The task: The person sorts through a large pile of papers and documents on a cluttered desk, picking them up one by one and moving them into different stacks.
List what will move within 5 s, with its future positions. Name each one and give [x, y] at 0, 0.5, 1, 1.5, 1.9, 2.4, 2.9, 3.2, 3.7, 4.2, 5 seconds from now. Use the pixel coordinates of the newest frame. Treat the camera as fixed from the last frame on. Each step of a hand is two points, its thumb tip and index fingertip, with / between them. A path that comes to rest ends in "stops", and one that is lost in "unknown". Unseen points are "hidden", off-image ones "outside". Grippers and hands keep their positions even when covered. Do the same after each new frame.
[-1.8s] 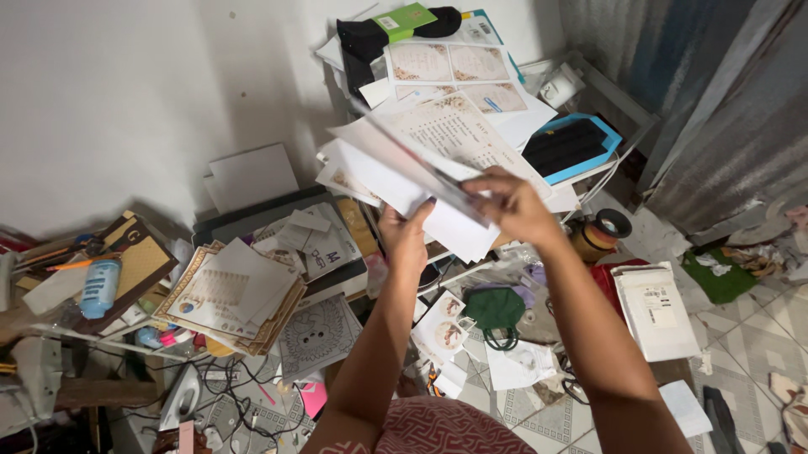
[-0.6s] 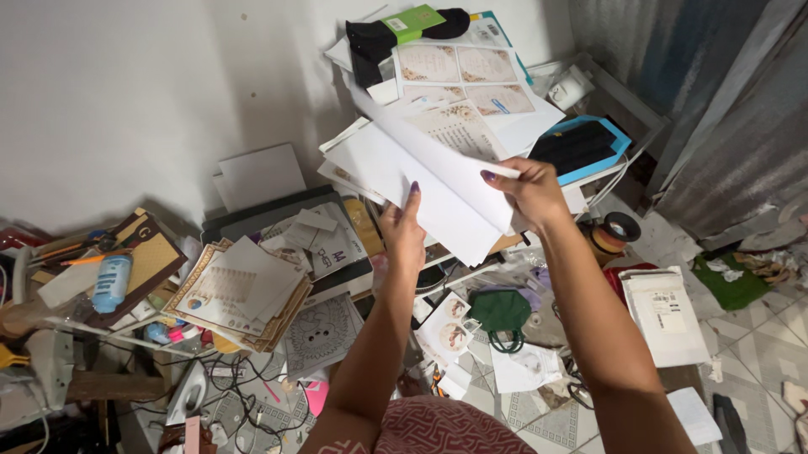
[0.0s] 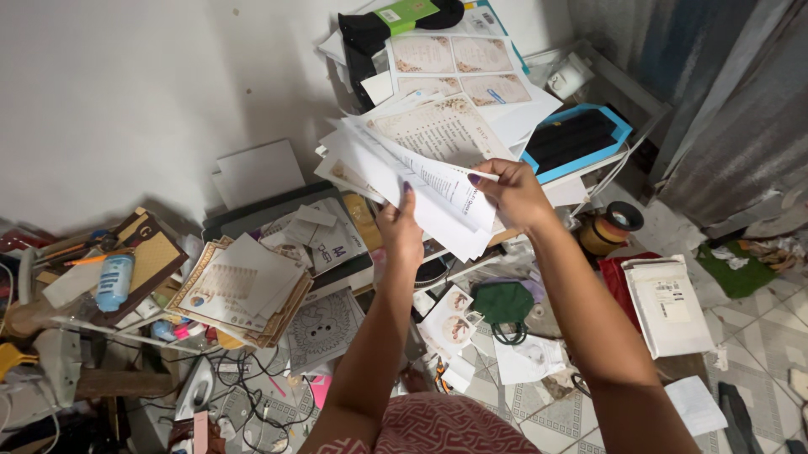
stack of floral invitation sheets: [398, 189] [390, 191] [391, 188] [389, 180] [391, 180] [398, 183] [406, 184] [389, 192] [398, 207] [390, 185] [391, 189]
floral-bordered list sheet: [442, 136] [454, 150] [453, 146] [454, 146] [452, 145] [456, 144] [474, 130] [463, 162] [469, 160] [584, 38] [465, 63]
bunch of printed documents and photo sheets: [423, 170] [420, 169] [423, 156] [424, 151] [425, 150] [422, 145] [438, 133] [411, 160] [413, 162] [557, 39] [391, 49]
left hand: [412, 189]/[420, 191] [394, 198]/[405, 186] [387, 197]/[400, 190] [393, 195]/[405, 190] [394, 194]/[405, 192] [393, 193]/[402, 191] [389, 196]/[397, 196] [401, 196]/[403, 193] [397, 203]/[397, 200] [371, 198]/[374, 203] [366, 202]/[374, 195]
right hand: [472, 182]/[468, 177] [456, 213]/[440, 199] [447, 216]/[440, 195] [435, 230]/[441, 194] [436, 230]/[441, 191] [456, 194]/[448, 181] [496, 173]/[474, 157] [452, 220]/[443, 189] [476, 241]/[467, 203] [592, 127]/[597, 78] [485, 154]/[485, 136]

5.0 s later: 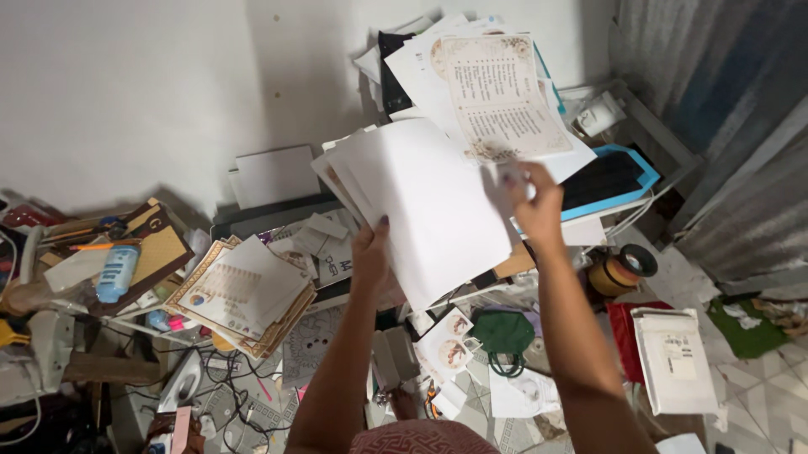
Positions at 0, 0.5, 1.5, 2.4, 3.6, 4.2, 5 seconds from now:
stack of floral invitation sheets: [410, 208] [412, 192] [440, 219] [432, 203] [440, 210] [411, 182] [444, 188]
blank glossy white sheets: [436, 212] [436, 196] [467, 228] [510, 232] [495, 241] [634, 221] [486, 217]
left hand: [384, 219]/[392, 212] [386, 224]/[396, 219] [408, 243]/[414, 246] [436, 234]/[437, 245] [441, 234]/[432, 255] [374, 174]/[378, 180] [415, 202]/[404, 220]
right hand: [511, 184]/[512, 165] [433, 279]/[469, 242] [514, 240]/[516, 245] [551, 253]/[550, 254] [543, 247]/[539, 249] [658, 271]/[660, 272] [549, 236]/[548, 240]

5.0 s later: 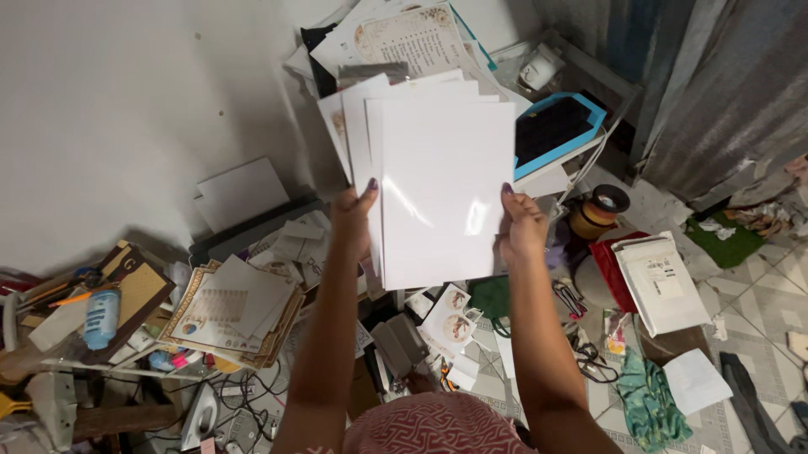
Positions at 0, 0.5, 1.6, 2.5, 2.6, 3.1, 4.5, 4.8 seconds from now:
stack of floral invitation sheets: [398, 170] [383, 178] [423, 98] [438, 172] [432, 173] [438, 177] [424, 182] [393, 184]
blank glossy white sheets: [444, 189] [485, 165] [442, 189] [436, 173] [437, 174] [612, 71] [420, 167] [526, 85]
left hand: [374, 189]/[367, 209] [376, 187]/[373, 215] [376, 183]/[392, 174] [403, 188]/[412, 176] [402, 188]/[411, 175] [390, 191]/[402, 173] [383, 197]/[392, 185] [362, 202]/[369, 205]
right hand: [509, 194]/[508, 198] [557, 171]/[553, 170] [455, 260]/[455, 258] [458, 223]/[456, 215] [498, 187]/[490, 192] [618, 133]/[638, 128] [459, 207]/[455, 204] [575, 154]/[570, 155]

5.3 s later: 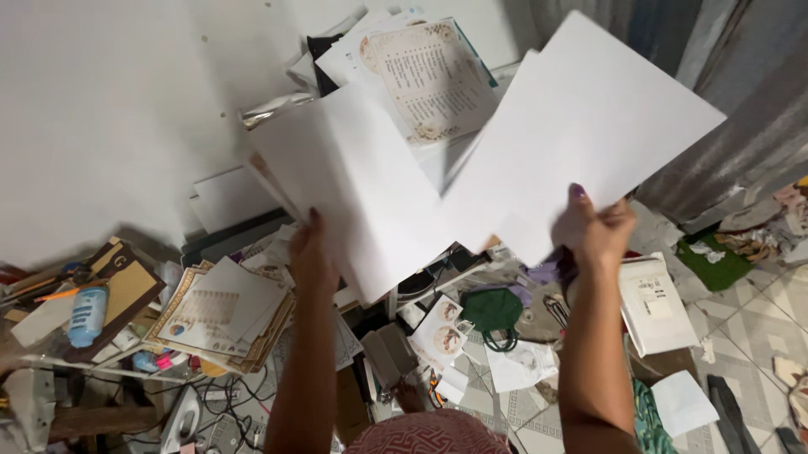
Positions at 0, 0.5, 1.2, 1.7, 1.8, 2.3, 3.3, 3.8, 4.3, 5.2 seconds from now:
stack of floral invitation sheets: [353, 189] [294, 197] [379, 111] [433, 96] [438, 99] [443, 103] [438, 170] [500, 103] [494, 95] [407, 141]
blank glossy white sheets: [581, 145] [642, 121] [609, 98] [645, 150] [660, 159] [754, 169] [504, 82] [445, 197] [454, 185] [492, 169]
left hand: [312, 208]/[330, 220] [255, 231]/[281, 233] [327, 144]/[340, 157] [377, 88]/[366, 126] [384, 90]/[376, 125] [402, 105]/[391, 136] [420, 151]/[425, 146] [419, 144]/[437, 142] [399, 139]/[430, 140] [373, 147]/[410, 151]
right hand: [583, 193]/[587, 208] [643, 176]/[649, 174] [612, 146]/[614, 133] [653, 194]/[660, 176] [665, 202]/[673, 182] [700, 216]/[700, 211] [584, 79]/[584, 76] [493, 246]/[498, 250] [504, 244]/[510, 250] [533, 171]/[538, 156]

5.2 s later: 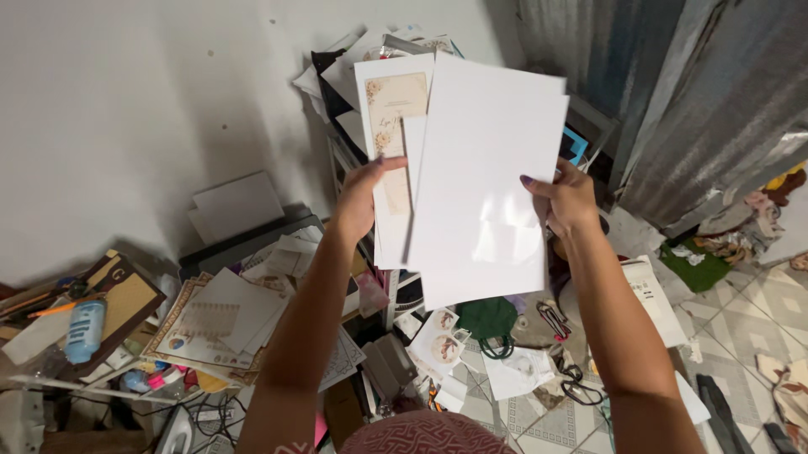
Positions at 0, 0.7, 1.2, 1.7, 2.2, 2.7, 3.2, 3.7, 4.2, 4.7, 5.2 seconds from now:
stack of floral invitation sheets: [404, 151] [384, 140] [192, 205] [61, 343] outside [109, 375] [198, 312] [247, 311] [251, 301] [163, 338] [366, 172]
blank glossy white sheets: [486, 177] [553, 183] [426, 154] [100, 266] [214, 309] [218, 315] [234, 309] [264, 296] stops
bunch of printed documents and photo sheets: hidden hidden hidden hidden hidden hidden hidden [369, 77] [369, 77] [369, 77] [381, 47]
left hand: [372, 158]/[407, 162] [365, 161]/[371, 153] [138, 203]/[139, 186] [3, 395]/[31, 359] outside [132, 410]/[115, 394] [193, 350]/[168, 341] [251, 355]/[232, 342] [242, 337]/[231, 343] [219, 344]/[207, 323] [336, 189]/[328, 178]
right hand: [526, 177]/[530, 163] [587, 197]/[588, 191] [477, 153]/[478, 128] [216, 179]/[199, 158] [259, 283]/[262, 277] [247, 277]/[250, 259] [252, 271]/[255, 252] [315, 278]/[311, 264] [495, 215]/[497, 207] [443, 181]/[472, 120] [452, 136]/[457, 133]

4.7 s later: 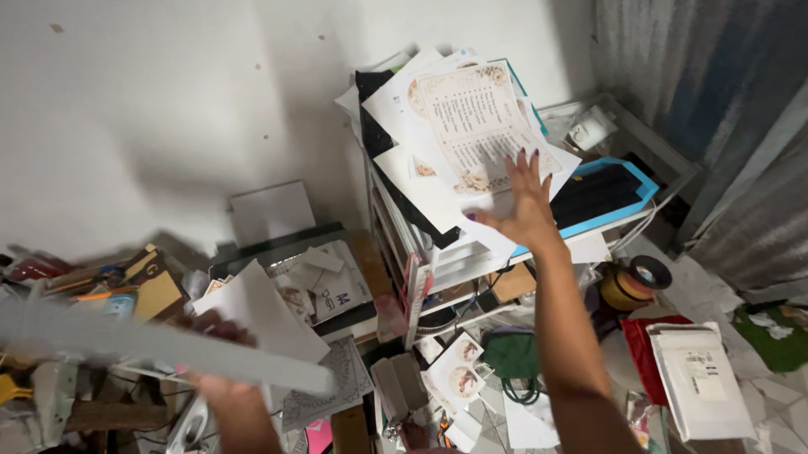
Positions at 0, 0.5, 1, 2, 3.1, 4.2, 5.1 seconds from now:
stack of floral invitation sheets: [164, 347] [393, 199] [401, 230] [400, 234] [397, 269] [457, 269] [441, 275]
floral-bordered list sheet: [477, 129] [484, 117] [490, 114] [480, 111] [315, 218] [402, 202] [381, 208]
bunch of printed documents and photo sheets: [404, 107] [424, 81] [425, 110] [430, 131] [441, 151] [472, 80] [442, 155]
left hand: [218, 360]/[210, 337] [360, 213]/[355, 200] [364, 242]/[361, 227] [331, 244]/[349, 226] [300, 274]/[294, 252] [376, 230]/[373, 215] [382, 223]/[379, 207]
right hand: [471, 220]/[512, 160] [488, 173]/[494, 170] [475, 182]/[486, 157] [503, 146]/[496, 154] [484, 177]/[487, 165] [528, 120]/[543, 136] [467, 214]/[449, 187]

